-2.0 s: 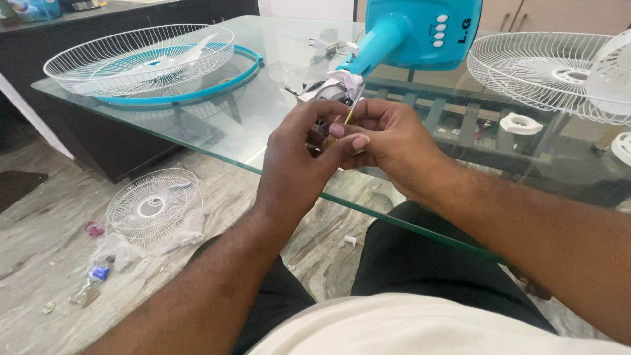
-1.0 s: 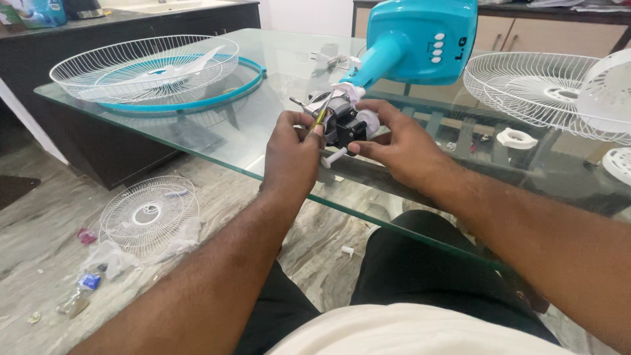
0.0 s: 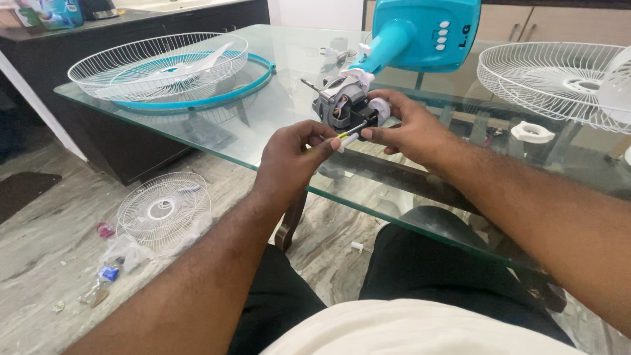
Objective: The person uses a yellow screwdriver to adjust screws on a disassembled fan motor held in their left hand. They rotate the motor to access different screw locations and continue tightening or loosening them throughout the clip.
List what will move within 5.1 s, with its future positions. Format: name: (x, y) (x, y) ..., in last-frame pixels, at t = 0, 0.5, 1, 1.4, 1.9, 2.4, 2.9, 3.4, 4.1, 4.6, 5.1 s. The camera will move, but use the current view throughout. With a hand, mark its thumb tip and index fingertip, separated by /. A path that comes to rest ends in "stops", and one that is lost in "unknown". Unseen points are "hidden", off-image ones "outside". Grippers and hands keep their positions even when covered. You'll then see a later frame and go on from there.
yellow screwdriver: (344, 136) (346, 133) (347, 133) (346, 136) (347, 134) (347, 133) (347, 133) (350, 132) (357, 129) stops
left hand: (340, 143)/(335, 139) (340, 140)/(334, 140) (340, 142)/(334, 143) (342, 145)/(335, 143) (342, 142)/(335, 142) (341, 142)/(336, 143) (339, 137)/(340, 149) (345, 139)/(342, 151) (354, 137)/(346, 154) (351, 134)/(355, 152) (353, 134)/(353, 150)

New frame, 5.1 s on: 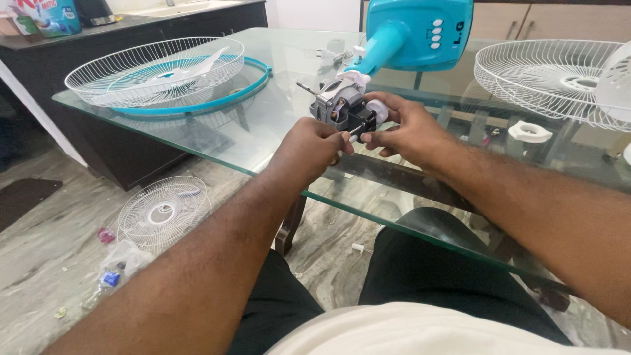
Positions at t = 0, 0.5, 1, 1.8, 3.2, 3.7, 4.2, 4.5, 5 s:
yellow screwdriver: (352, 132) (351, 133) (347, 133) (354, 130) (350, 129) (343, 139) (346, 133) (373, 137) (328, 134)
left hand: (347, 136)/(348, 151) (347, 139)/(342, 145) (350, 139)/(334, 140) (351, 130)/(343, 145) (347, 127)/(342, 147) (342, 149)/(336, 151) (343, 136)/(330, 148) (373, 120)/(364, 141) (329, 140)/(319, 145)

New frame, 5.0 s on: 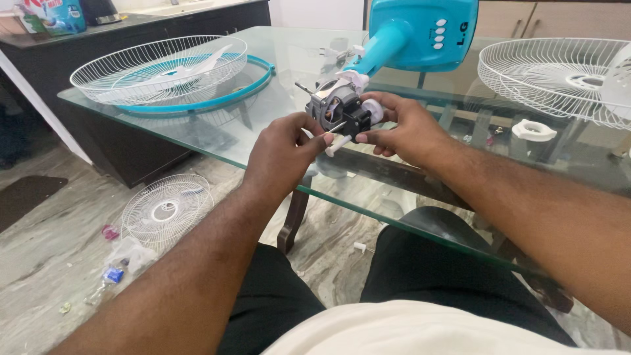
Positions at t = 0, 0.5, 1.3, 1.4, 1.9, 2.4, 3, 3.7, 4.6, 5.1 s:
yellow screwdriver: (329, 132) (347, 129) (346, 129) (349, 129) (349, 132) (344, 136) (344, 134) (350, 129) (347, 128) (341, 132)
left hand: (330, 138)/(320, 142) (345, 135)/(335, 141) (347, 136)/(335, 138) (348, 133)/(336, 137) (348, 124)/(344, 146) (346, 147)/(337, 140) (340, 124)/(341, 145) (346, 127)/(337, 146) (342, 127)/(333, 147) (342, 145)/(330, 135)
right hand: (360, 142)/(362, 98) (362, 138)/(365, 95) (363, 138)/(367, 96) (364, 137)/(367, 96) (367, 137)/(369, 96) (367, 135)/(369, 95) stops

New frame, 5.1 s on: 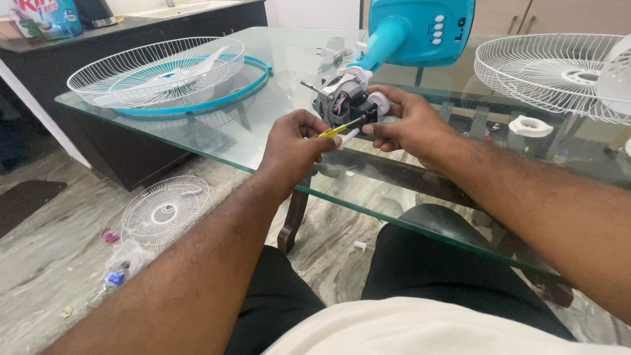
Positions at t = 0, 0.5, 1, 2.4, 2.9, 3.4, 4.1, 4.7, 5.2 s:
yellow screwdriver: (337, 130) (339, 126) (343, 125) (341, 122) (329, 117) (317, 106) stops
left hand: (338, 143)/(326, 134) (335, 119)/(329, 144) (338, 131)/(325, 141) (338, 126)/(325, 142) (325, 119)/(317, 134) (312, 108)/(310, 125) stops
right hand: (368, 132)/(369, 91) (367, 131)/(367, 90) (367, 129)/(368, 88) (364, 123)/(352, 110) (357, 123)/(345, 99) (356, 121)/(354, 112) (354, 120)/(354, 114) (356, 124)/(355, 115) (350, 126)/(351, 115)

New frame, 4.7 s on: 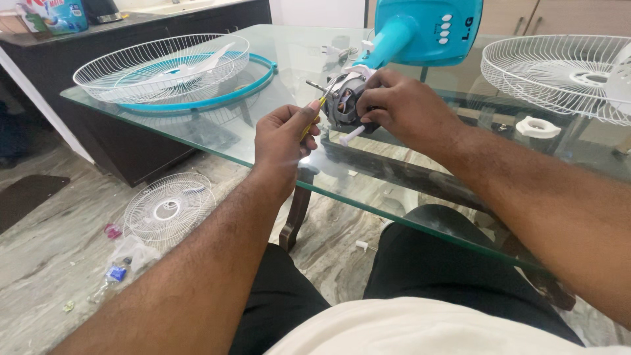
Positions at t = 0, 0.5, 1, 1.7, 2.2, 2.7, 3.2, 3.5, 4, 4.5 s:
yellow screwdriver: (321, 103) (324, 103) (328, 105) (329, 106) (327, 106) (328, 106) (339, 111) (355, 124) (334, 107) (335, 121)
left hand: (316, 106)/(315, 121) (319, 105)/(317, 122) (322, 110)/(318, 127) (323, 110)/(319, 127) (323, 111)/(318, 128) (323, 110)/(318, 127) (340, 121)/(328, 127) (350, 131)/(345, 133) (340, 112)/(327, 131) (352, 137)/(339, 135)
right hand: (362, 122)/(361, 114) (357, 125)/(357, 114) (434, 107)/(434, 104) (491, 125)/(488, 122) (503, 114)/(502, 111) (493, 125)/(490, 123) (426, 120)/(430, 116) (366, 123)/(355, 124) (384, 109)/(396, 97) (372, 131)/(384, 97)

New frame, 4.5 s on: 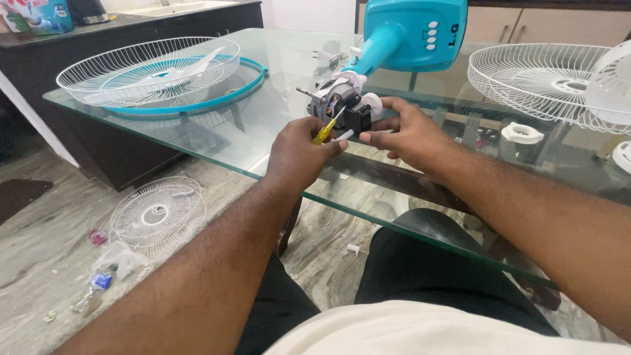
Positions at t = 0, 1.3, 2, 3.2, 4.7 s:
yellow screwdriver: (326, 129) (330, 146) (330, 148) (333, 146) (336, 143)
left hand: (344, 145)/(331, 143) (325, 154)/(327, 144) (326, 155)/(323, 150) (328, 147)/(318, 149) (329, 140)/(326, 143)
right hand: (363, 139)/(374, 105) (391, 98)/(379, 113) (385, 103)/(375, 114) (377, 114)/(375, 115) (376, 115)/(376, 115)

